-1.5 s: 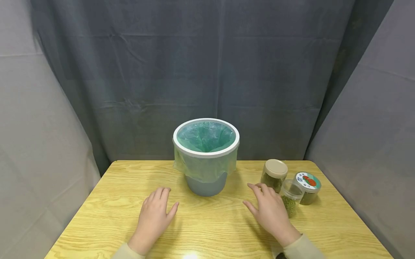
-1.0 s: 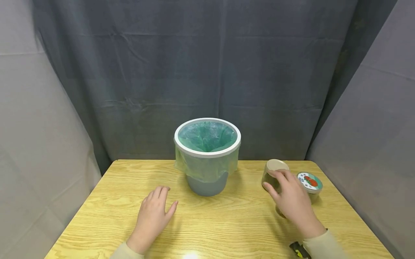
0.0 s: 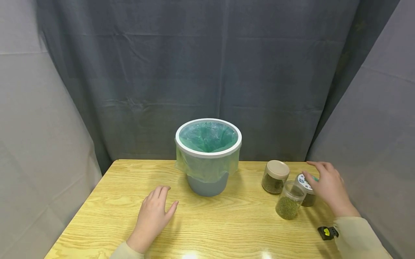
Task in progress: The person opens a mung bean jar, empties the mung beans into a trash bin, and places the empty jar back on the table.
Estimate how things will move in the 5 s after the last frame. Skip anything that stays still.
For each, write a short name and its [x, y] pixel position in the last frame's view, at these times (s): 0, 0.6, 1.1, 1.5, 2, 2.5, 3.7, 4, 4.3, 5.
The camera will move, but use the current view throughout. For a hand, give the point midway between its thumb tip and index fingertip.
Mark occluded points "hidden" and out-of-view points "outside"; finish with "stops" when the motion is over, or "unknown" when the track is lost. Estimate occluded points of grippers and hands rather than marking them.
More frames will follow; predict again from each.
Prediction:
clear plastic jar of mung beans: [307, 192] [307, 192] [307, 192] [306, 191] [305, 191] [308, 186] [309, 170] [305, 165] [296, 162] [271, 163]
jar lid with tomato label: [309, 181] [309, 181] [309, 181] [308, 182] [308, 183] [312, 178] [314, 160] [310, 156] [301, 153] [277, 154]
left hand: [181, 193] [183, 193] [184, 193] [185, 193] [184, 193] [184, 191] [185, 188] [186, 185] [187, 182] [197, 172]
right hand: [308, 165] [307, 173] [305, 176] [303, 177] [303, 178] [308, 172] [310, 154] [305, 150] [296, 148] [271, 151]

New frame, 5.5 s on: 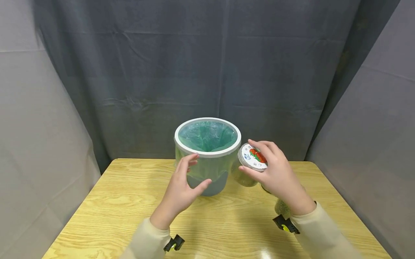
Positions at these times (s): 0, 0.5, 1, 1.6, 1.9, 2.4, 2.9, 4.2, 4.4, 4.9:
clear plastic jar of mung beans: [250, 165] [230, 176] [222, 183] [220, 184] [220, 184] [221, 187] [220, 188] [217, 196] [217, 197] [216, 199]
jar lid with tomato label: [254, 158] [234, 169] [225, 178] [227, 178] [228, 179] [229, 181] [228, 183] [228, 191] stops
left hand: [211, 166] [227, 175] [230, 180] [228, 183] [228, 184] [229, 186] [228, 187] [228, 195] [227, 197] [228, 200]
right hand: [249, 155] [230, 167] [221, 176] [221, 176] [222, 176] [223, 176] [223, 178] [221, 187] stops

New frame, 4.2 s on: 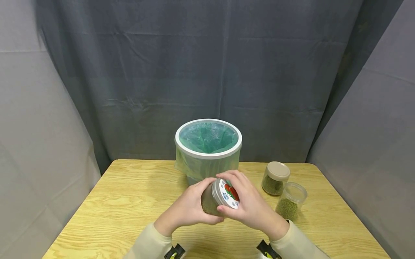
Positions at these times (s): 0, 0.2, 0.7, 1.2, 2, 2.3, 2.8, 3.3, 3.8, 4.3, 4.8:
clear plastic jar of mung beans: [218, 198] [217, 199] [217, 202] [216, 206] [217, 207] [216, 210] [217, 206] [215, 203] [214, 207] [213, 211] [212, 215]
jar lid with tomato label: [228, 194] [228, 194] [228, 197] [228, 199] [228, 201] [227, 204] [227, 201] [226, 198] [225, 202] [226, 206] [226, 209]
left hand: [229, 198] [228, 199] [229, 202] [228, 205] [227, 205] [227, 206] [227, 205] [224, 203] [224, 206] [224, 209] [225, 211]
right hand: [222, 189] [222, 191] [222, 192] [220, 196] [220, 197] [220, 201] [223, 195] [222, 193] [221, 197] [221, 202] [223, 208]

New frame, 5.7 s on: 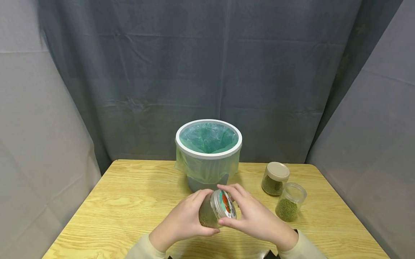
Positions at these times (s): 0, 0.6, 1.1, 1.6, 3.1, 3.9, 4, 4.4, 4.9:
clear plastic jar of mung beans: [214, 210] [213, 215] [212, 219] [213, 213] [213, 214] [212, 215] [212, 214] [210, 210] [206, 205]
jar lid with tomato label: [226, 204] [226, 211] [226, 215] [225, 208] [224, 211] [231, 206] [233, 205] [242, 194] [246, 193]
left hand: [222, 209] [225, 214] [225, 215] [223, 212] [222, 213] [221, 214] [221, 213] [217, 210] [213, 204]
right hand: [223, 200] [223, 209] [225, 214] [226, 204] [223, 208] [230, 203] [231, 202] [240, 189] [244, 188]

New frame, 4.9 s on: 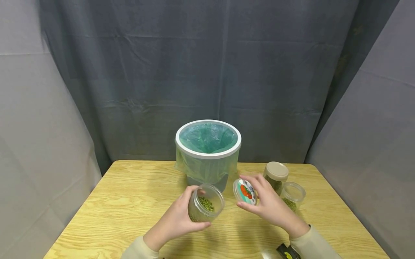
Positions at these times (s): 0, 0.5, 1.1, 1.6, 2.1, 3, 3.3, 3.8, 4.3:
clear plastic jar of mung beans: [206, 204] [201, 203] [197, 202] [196, 203] stops
jar lid with tomato label: [245, 192] [249, 200] [250, 212] [250, 219] [252, 222] [253, 224] stops
left hand: [213, 204] [208, 202] [204, 202] stops
right hand: [243, 188] [246, 196] [248, 209] [249, 219] [250, 222] [252, 224] [251, 224] [251, 222] [251, 213]

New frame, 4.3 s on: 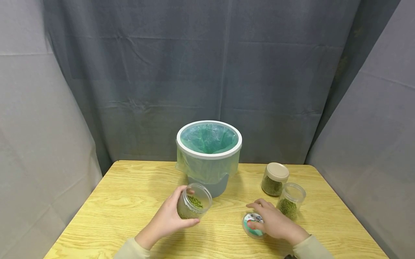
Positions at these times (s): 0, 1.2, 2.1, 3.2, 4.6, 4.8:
clear plastic jar of mung beans: [194, 202] [187, 197] [181, 184] [177, 174] [175, 160] [176, 159]
left hand: [202, 201] [196, 191] [186, 180] [181, 170] [177, 157] [178, 155]
right hand: [252, 213] [254, 193] [254, 170] [255, 148] [247, 139] [246, 138]

